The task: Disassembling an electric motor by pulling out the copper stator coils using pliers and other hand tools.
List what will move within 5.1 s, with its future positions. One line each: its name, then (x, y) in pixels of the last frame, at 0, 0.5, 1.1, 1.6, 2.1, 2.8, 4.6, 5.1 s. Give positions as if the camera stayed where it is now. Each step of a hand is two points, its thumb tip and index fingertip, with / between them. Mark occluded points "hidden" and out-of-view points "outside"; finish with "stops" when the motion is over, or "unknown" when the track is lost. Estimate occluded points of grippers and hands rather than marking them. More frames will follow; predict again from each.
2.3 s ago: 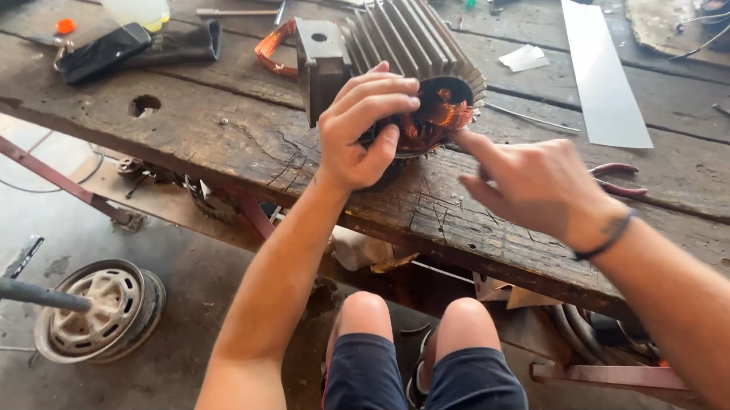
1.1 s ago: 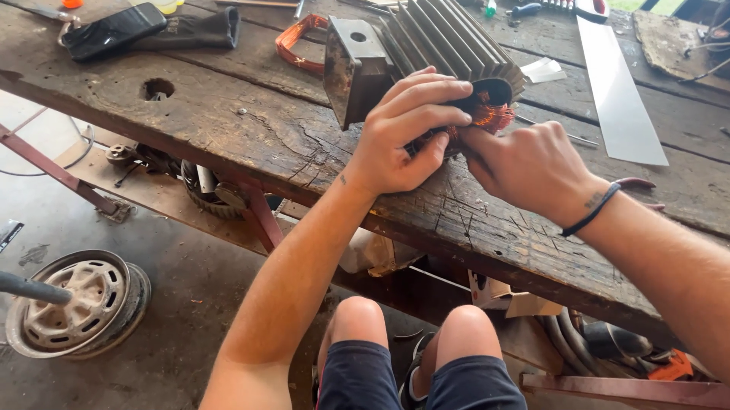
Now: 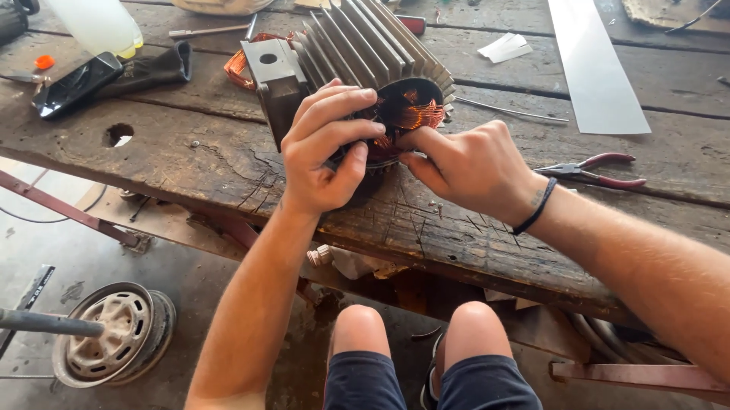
left hand: (363, 143)/(384, 131) (403, 147)/(398, 134) (394, 139)/(398, 100) (395, 143)/(406, 102) (407, 137)/(408, 98) (402, 132)/(412, 100) (395, 156)/(396, 99) outside/(510, 363)
right hand: (411, 157)/(415, 143) (416, 138)/(424, 145) (416, 119)/(419, 132) (421, 118)/(424, 140) (425, 112)/(434, 136) (517, 120)/(518, 108) unknown

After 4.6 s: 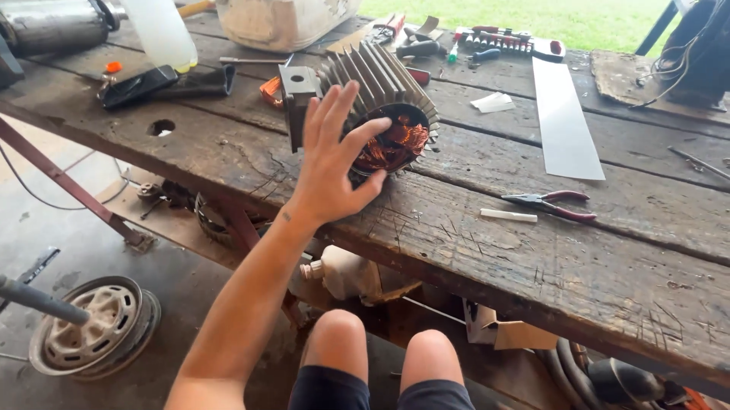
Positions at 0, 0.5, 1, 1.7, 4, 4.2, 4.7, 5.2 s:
bent metal wire rod with loop handle: hidden hidden (450, 267) (438, 221) (415, 185) (453, 214) (510, 176) (457, 166)
left hand: (384, 168)/(387, 120) (435, 386)/(458, 349) (426, 240)/(452, 239) (432, 218)/(440, 191) (316, 108)/(303, 108) (320, 109)/(300, 87) (301, 105)/(275, 69) (306, 104)/(280, 62)

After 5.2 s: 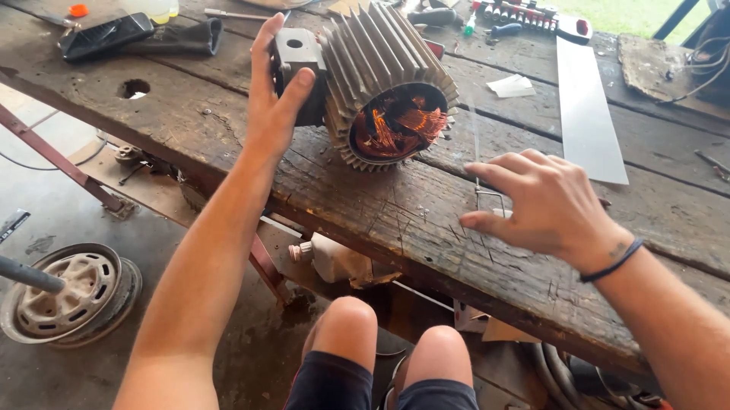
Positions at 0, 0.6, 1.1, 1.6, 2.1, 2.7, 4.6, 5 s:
red-handled needle-nose pliers: (548, 213) (548, 213) (548, 213) (548, 213) (548, 213) (548, 213) (573, 205) (599, 192)
left hand: (311, 75)/(280, 19) (316, 82)/(278, 21) (319, 83)/(275, 25) (323, 87)/(278, 29) (325, 85)/(279, 27) (337, 89)/(296, 39) unknown
right hand: (461, 219)/(465, 168) (396, 152)/(409, 144) (402, 152)/(419, 155) (403, 152)/(424, 157) (401, 154)/(426, 157) (412, 156)/(442, 155) (563, 210)/(559, 199) (655, 158)/(613, 151)

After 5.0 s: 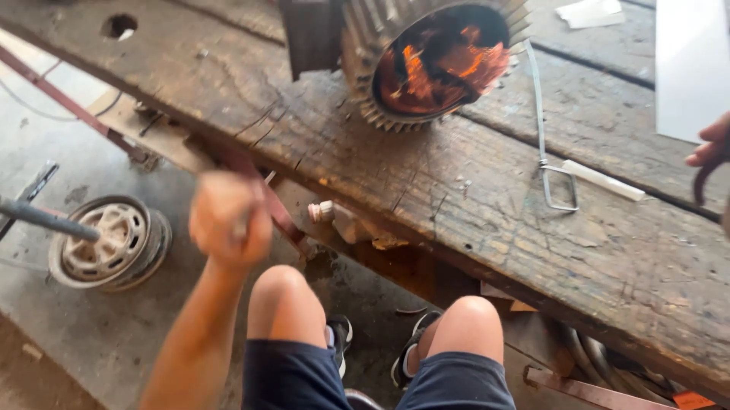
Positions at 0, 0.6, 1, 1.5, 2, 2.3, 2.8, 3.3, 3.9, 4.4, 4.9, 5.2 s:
red-handled needle-nose pliers: (709, 165) (661, 158) (671, 235) (590, 179) hidden hidden hidden hidden hidden hidden hidden hidden
left hand: (254, 192)/(258, 190) (284, 271)/(267, 284) (351, 215)/(344, 212) (424, 170)/(419, 99) (424, 135)/(432, 111) (418, 131)/(424, 119) (435, 142)/(411, 116) (452, 144)/(449, 114) (462, 137)/(463, 112) (460, 141)/(461, 115) (442, 126)/(430, 123) (435, 127)/(432, 121)
right hand: outside (648, 153)/(652, 147) (662, 242)/(630, 169) (572, 176)/(582, 178) (464, 150)/(453, 104) (464, 123)/(463, 104) (462, 118)/(461, 103) (474, 121)/(469, 113) (470, 132)/(458, 96) (485, 85)/(491, 107) (454, 105)/(460, 96) (470, 91)/(472, 111)

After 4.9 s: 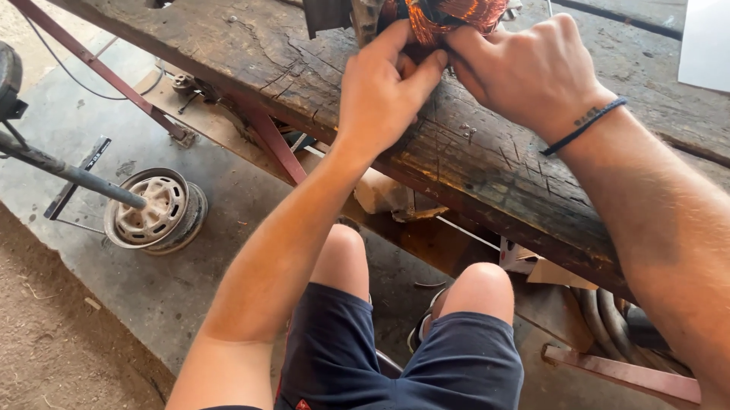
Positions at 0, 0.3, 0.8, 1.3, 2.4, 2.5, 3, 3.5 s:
left hand: (442, 60)/(431, 59) (435, 61)/(433, 57) (429, 60)/(433, 47) (416, 67)/(416, 44) (402, 53)/(410, 73) (403, 55)/(408, 77) (413, 73)/(421, 56) (414, 85)/(420, 51)
right hand: (458, 47)/(465, 38) (474, 32)/(475, 52) (453, 20)/(470, 52) (448, 24)/(452, 48) (432, 28)/(459, 58) (451, 23)/(478, 63) (436, 18)/(470, 57) (424, 28)/(416, 29)

